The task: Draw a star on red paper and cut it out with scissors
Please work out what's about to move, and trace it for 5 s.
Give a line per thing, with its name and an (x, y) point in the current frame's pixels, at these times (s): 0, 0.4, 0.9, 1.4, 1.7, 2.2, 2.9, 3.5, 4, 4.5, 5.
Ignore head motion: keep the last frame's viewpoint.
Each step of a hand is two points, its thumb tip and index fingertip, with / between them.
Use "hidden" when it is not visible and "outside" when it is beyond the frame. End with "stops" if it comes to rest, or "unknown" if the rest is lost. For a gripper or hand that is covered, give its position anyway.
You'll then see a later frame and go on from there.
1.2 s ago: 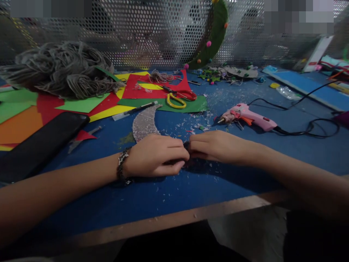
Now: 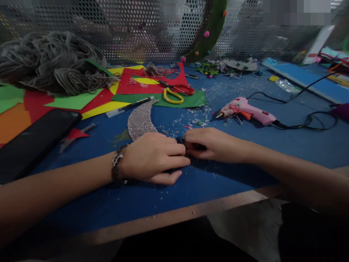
grey yarn-wrapped crescent: (143, 129) (142, 128) (133, 123) (95, 102) (109, 155) (114, 149) (118, 144) (115, 146) stops
left hand: (181, 170)/(185, 166) (181, 168)/(186, 165) (163, 166)/(170, 149) (171, 142)/(169, 146) (162, 162)/(176, 151) (179, 155)/(180, 155) (182, 155)/(193, 155) (182, 155)/(197, 153) (180, 153)/(193, 149) (182, 152)/(178, 153) (182, 152)/(178, 154)
right hand: (191, 152)/(198, 154) (189, 151)/(196, 155) (188, 153)/(194, 155) (192, 145)/(198, 146) (189, 151)/(197, 153) (195, 147)/(197, 151) (201, 151)/(206, 155) (194, 139)/(202, 140) (196, 121)/(198, 121) unknown

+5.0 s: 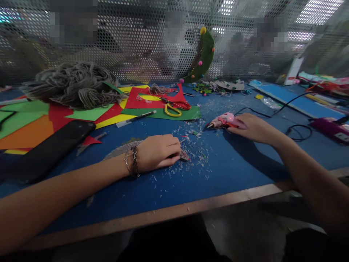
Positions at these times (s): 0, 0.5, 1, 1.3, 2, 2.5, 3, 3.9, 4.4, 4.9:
pink hot glue gun: (230, 121) (214, 131) (211, 133) (211, 133) (221, 126) (241, 122) stops
left hand: (179, 156)/(176, 158) (179, 156)/(176, 158) (179, 156)/(176, 157) (179, 156)/(177, 157) (179, 156)/(177, 158) (173, 155)/(195, 141) (173, 155)/(194, 139) (178, 162)/(188, 159) (177, 159)/(190, 155) (179, 160)/(191, 153)
right hand: (226, 130)/(237, 129) (215, 143)/(216, 132) (212, 144)/(211, 133) (213, 143)/(211, 133) (221, 136)/(224, 132) (231, 117)/(231, 119) (193, 150)/(194, 152) (194, 154)/(202, 156) (196, 155)/(202, 155) (195, 154)/(199, 157)

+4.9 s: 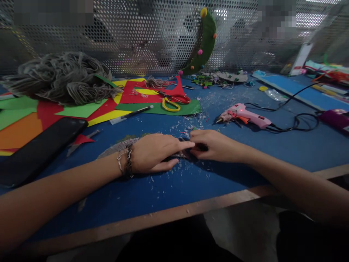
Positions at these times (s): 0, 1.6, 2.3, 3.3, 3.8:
grey yarn-wrapped crescent: (120, 146) (117, 162) (155, 141) (134, 134) (136, 135)
left hand: (177, 159)/(190, 150) (166, 162)/(156, 149) (157, 137)/(160, 142) (174, 154)/(180, 155) (184, 161)/(187, 159)
right hand: (195, 152)/(199, 155) (192, 152)/(199, 154) (195, 145)/(194, 147) (190, 152)/(192, 156) (187, 150)/(194, 151)

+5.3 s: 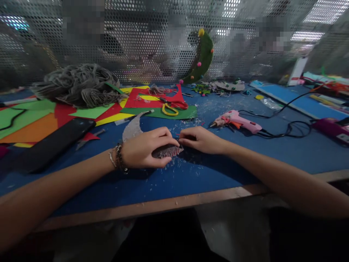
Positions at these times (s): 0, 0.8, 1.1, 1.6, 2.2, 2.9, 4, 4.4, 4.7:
grey yarn-wrapped crescent: (134, 132) (125, 133) (130, 133) (138, 134) (150, 138) (116, 113) (120, 118) (121, 121) (118, 118)
left hand: (170, 155)/(178, 147) (170, 137)/(172, 136) (174, 154)/(170, 155) (180, 158)/(179, 157) (178, 133)/(176, 138) (162, 95)/(154, 109) (155, 103)/(153, 112) (163, 103)/(154, 113) (169, 102)/(154, 114)
right hand: (178, 142)/(184, 147) (177, 143)/(187, 150) (177, 150)/(183, 154) (177, 144)/(183, 151) (188, 128)/(181, 131) (168, 100)/(168, 100) (163, 98)/(168, 105) (164, 89)/(169, 106) (165, 90)/(168, 89)

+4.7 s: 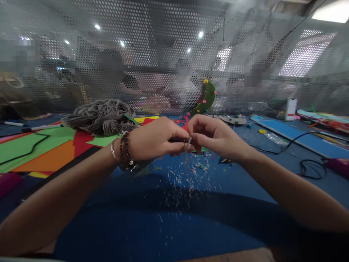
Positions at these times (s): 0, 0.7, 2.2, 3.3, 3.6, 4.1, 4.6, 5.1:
grey yarn-wrapped crescent: (147, 162) (148, 158) (148, 160) (153, 165) (152, 162) (150, 157) stops
left hand: (193, 149)/(178, 158) (187, 155)/(180, 160) (190, 152)/(178, 164) (195, 165)/(182, 170) (193, 159)/(188, 165) (190, 147)/(187, 143) (191, 137)/(183, 128) (189, 135)/(195, 132)
right hand: (189, 138)/(193, 138) (194, 145)/(185, 147) (204, 150)/(188, 163) (194, 143)/(188, 149) (195, 133)/(182, 139) (193, 130)/(190, 134) (190, 128)/(190, 129) (189, 131)/(190, 137)

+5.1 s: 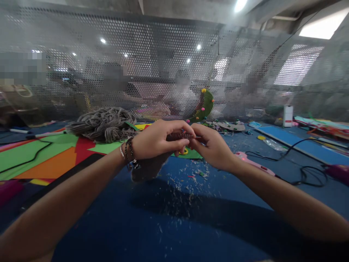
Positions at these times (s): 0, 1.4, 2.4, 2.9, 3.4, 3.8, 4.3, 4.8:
grey yarn-wrapped crescent: (153, 163) (164, 179) (164, 159) (166, 166) (167, 179) (169, 167) (167, 159) (171, 172)
left hand: (187, 143)/(193, 140) (202, 173)/(198, 178) (188, 132)/(185, 134) (193, 142)/(193, 142) (206, 167)/(206, 170) (201, 150)/(203, 156) (193, 130)/(191, 132) (202, 152)/(200, 156)
right hand: (187, 138)/(189, 144) (194, 145)/(203, 154) (188, 138)/(191, 147) (195, 151)/(196, 156) (203, 141)/(209, 151) (197, 138)/(205, 148) (192, 140)/(197, 147) (198, 143)/(201, 147)

